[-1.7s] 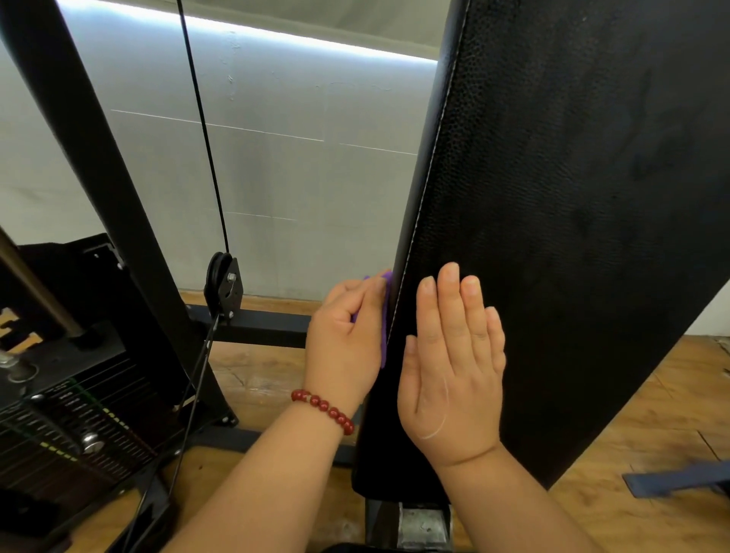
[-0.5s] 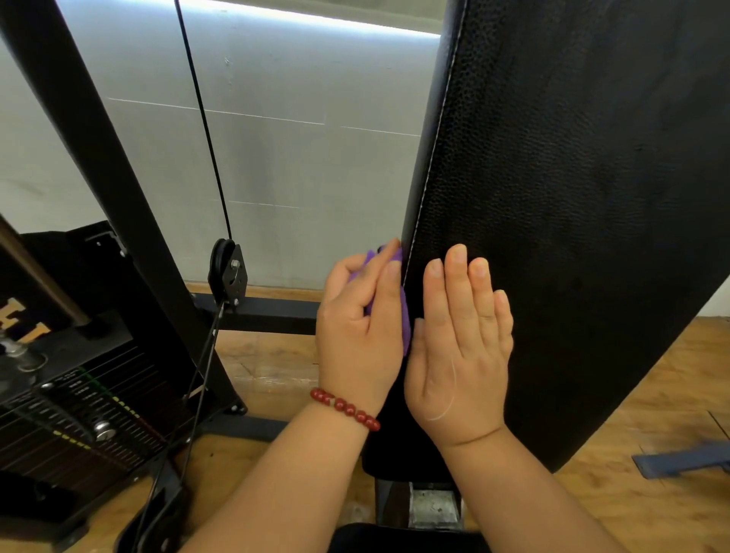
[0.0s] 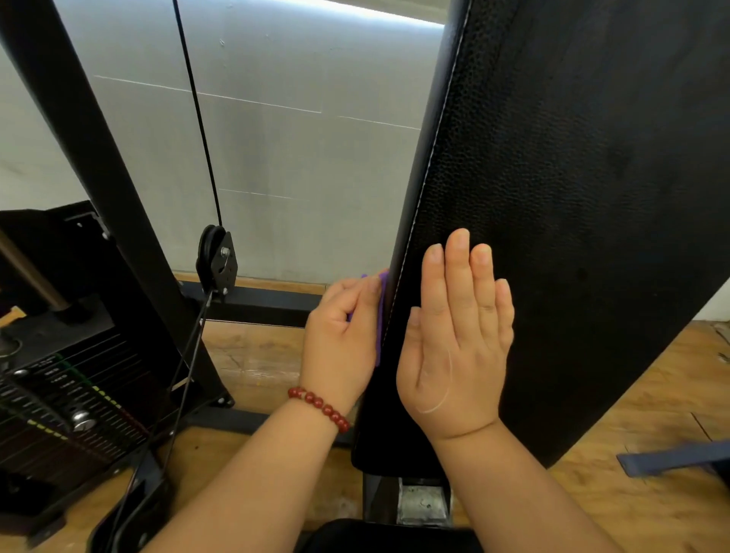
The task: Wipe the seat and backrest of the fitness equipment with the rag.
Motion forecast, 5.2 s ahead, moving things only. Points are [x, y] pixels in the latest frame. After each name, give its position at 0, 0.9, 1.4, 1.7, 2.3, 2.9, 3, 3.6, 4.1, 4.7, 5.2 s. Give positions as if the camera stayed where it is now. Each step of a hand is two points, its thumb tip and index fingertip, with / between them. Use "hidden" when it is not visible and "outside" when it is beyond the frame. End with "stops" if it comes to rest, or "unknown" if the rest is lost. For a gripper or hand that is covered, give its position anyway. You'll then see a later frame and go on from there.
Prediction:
purple rag with black trim: [380, 310] [382, 332] [372, 368] [382, 340] [376, 354] [367, 365] [370, 355] [365, 371] [367, 378] stops
left hand: [378, 276]/[399, 277] [375, 299]/[389, 291] [365, 333]/[389, 356] [368, 297]/[391, 297] [364, 319]/[375, 303] [363, 327]/[383, 331] [364, 317]/[386, 327] [361, 338]/[383, 357] [362, 343]/[384, 346] [353, 341]/[375, 342] [356, 345]/[371, 334]
right hand: [426, 308]/[452, 246] [426, 308]/[453, 247] [423, 337]/[444, 281] [418, 344]/[440, 291] [416, 346]/[441, 294] [414, 349]/[441, 298] [414, 348]/[441, 298] [411, 350]/[437, 302] [406, 359]/[432, 311] [397, 382]/[419, 340] [400, 385]/[418, 340]

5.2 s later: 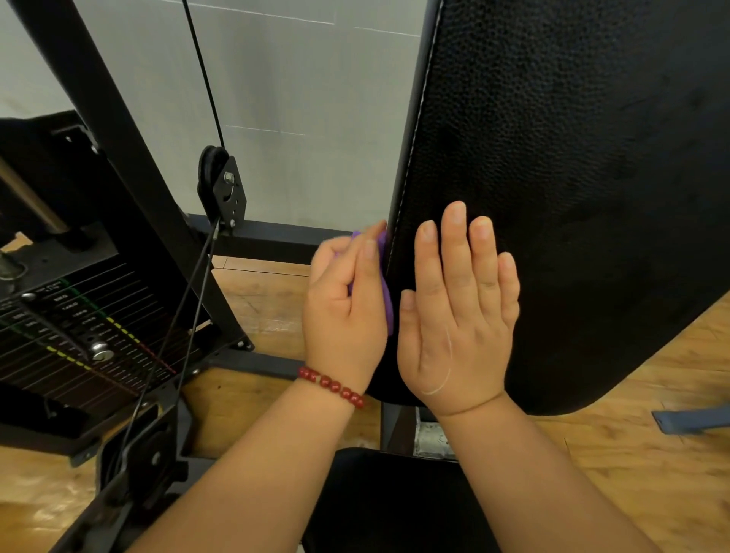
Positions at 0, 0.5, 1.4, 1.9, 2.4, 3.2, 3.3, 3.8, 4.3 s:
purple rag with black trim: [384, 285] [380, 297] [376, 307] [377, 300] [370, 330] [374, 353] [370, 360] [367, 383] [370, 404]
left hand: [364, 240]/[384, 235] [365, 259]/[386, 251] [363, 260]/[392, 270] [364, 260]/[387, 260] [362, 299]/[385, 306] [353, 322]/[373, 326] [350, 329]/[370, 340] [349, 349]/[372, 357] [350, 364]/[377, 400]
right hand: [418, 286]/[443, 221] [408, 287]/[442, 220] [403, 309]/[428, 250] [399, 313]/[425, 255] [400, 315]/[425, 258] [399, 348]/[415, 305] [401, 350]/[415, 306] [399, 370]/[414, 330] [400, 381]/[412, 340]

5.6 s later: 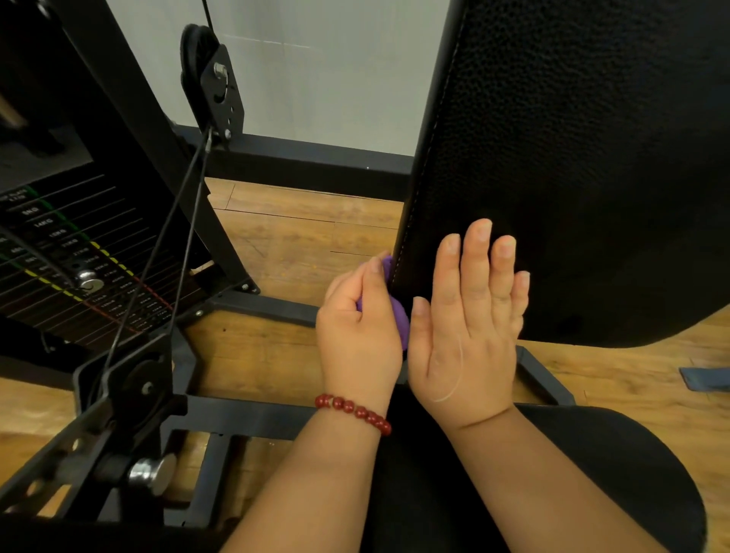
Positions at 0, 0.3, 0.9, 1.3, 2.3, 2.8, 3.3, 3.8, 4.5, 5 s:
purple rag with black trim: [397, 308] [398, 304] [400, 334] [403, 335] [470, 372] [464, 382] [450, 361] [450, 355] [464, 357] [457, 358]
left hand: [372, 259]/[400, 282] [372, 253]/[405, 274] [384, 299]/[401, 296] [378, 288]/[414, 326] [443, 332]/[482, 308] [467, 251]/[479, 141] [457, 248]/[495, 150] [452, 257]/[490, 157] [451, 260]/[490, 157] [451, 266]/[466, 138]
right hand: [427, 295]/[465, 232] [428, 296]/[466, 236] [433, 300]/[465, 239] [443, 304]/[463, 244] [458, 347]/[462, 302] [472, 355]/[484, 346] [475, 326]/[474, 314] [464, 340]/[477, 318] [463, 337]/[483, 320] [459, 340]/[471, 315]

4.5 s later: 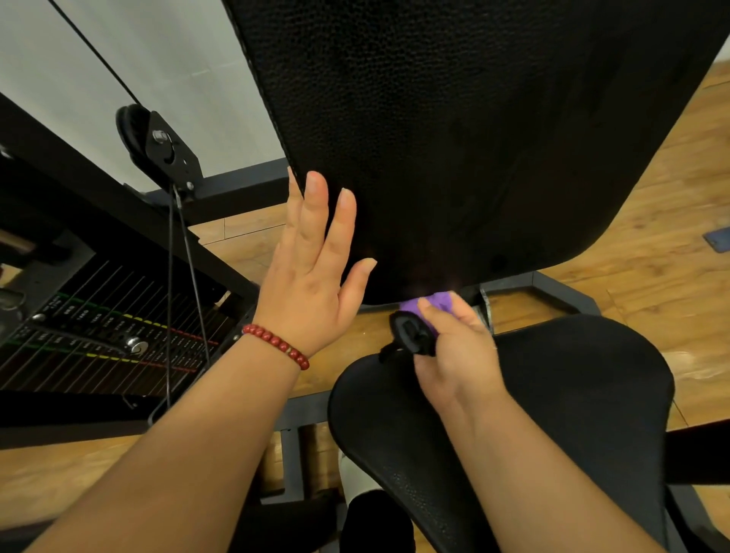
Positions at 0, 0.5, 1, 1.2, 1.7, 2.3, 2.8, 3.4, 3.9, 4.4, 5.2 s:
purple rag with black trim: [420, 318] [417, 320] [377, 332] [417, 317] [376, 325] [410, 321] [492, 307] [546, 286] [526, 291] [549, 285] [596, 254]
left hand: [369, 253]/[342, 183] [373, 256]/[314, 180] [370, 256]/[295, 177] [369, 259]/[320, 190] [359, 262]/[318, 195] [363, 263]/[316, 190] [451, 285]/[455, 205] [489, 248]/[528, 177] [488, 248]/[528, 181] [486, 247]/[532, 180] [518, 251]/[572, 189]
right hand: [416, 301]/[425, 284] [413, 305]/[420, 280] [372, 322]/[370, 299] [413, 305]/[425, 283] [369, 317]/[362, 292] [405, 310]/[412, 285] [494, 296]/[499, 272] [546, 273]/[546, 247] [523, 283]/[517, 255] [554, 277]/[544, 252] [607, 246]/[600, 214]

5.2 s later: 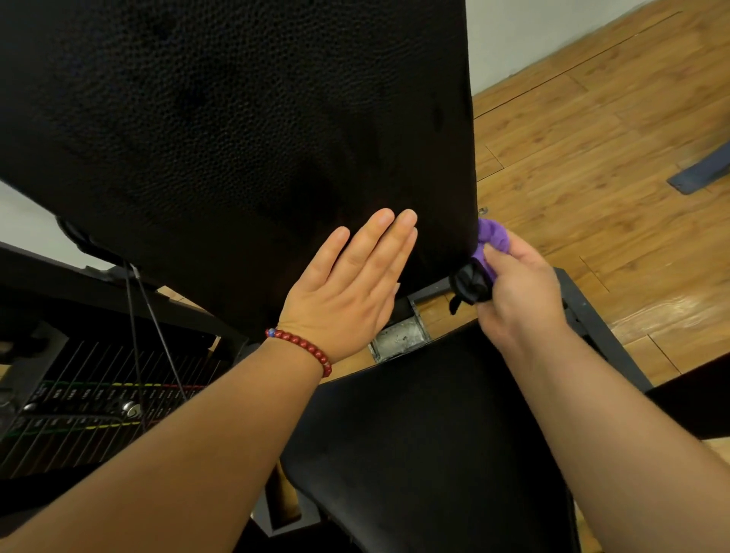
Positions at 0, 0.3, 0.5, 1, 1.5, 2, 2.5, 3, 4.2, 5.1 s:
purple rag with black trim: [481, 258] [471, 283] [465, 285] [470, 287] [476, 318] outside hidden hidden hidden hidden
left hand: [395, 278]/[409, 222] [393, 277]/[406, 222] [391, 278]/[407, 224] [387, 281]/[405, 224] [391, 323]/[406, 255] outside unknown
right hand: [488, 249]/[478, 220] [480, 272]/[465, 245] [474, 273]/[459, 246] [478, 278]/[461, 246] [464, 315]/[465, 277] outside unknown

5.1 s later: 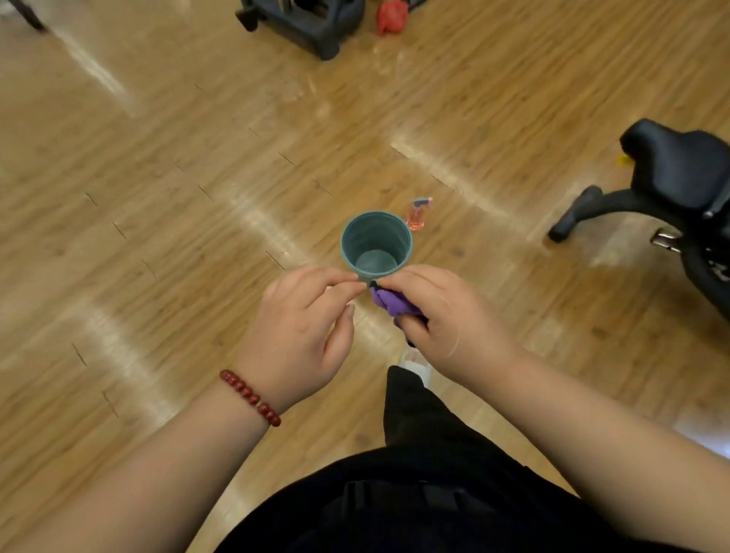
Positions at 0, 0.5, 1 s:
purple rag with black trim: [394, 302] [397, 149] [370, 103]
left hand: [347, 307]/[357, 287] [365, 144]/[372, 142] [344, 70]/[355, 82]
right hand: [396, 308]/[378, 288] [398, 149]/[386, 144] [369, 105]/[371, 94]

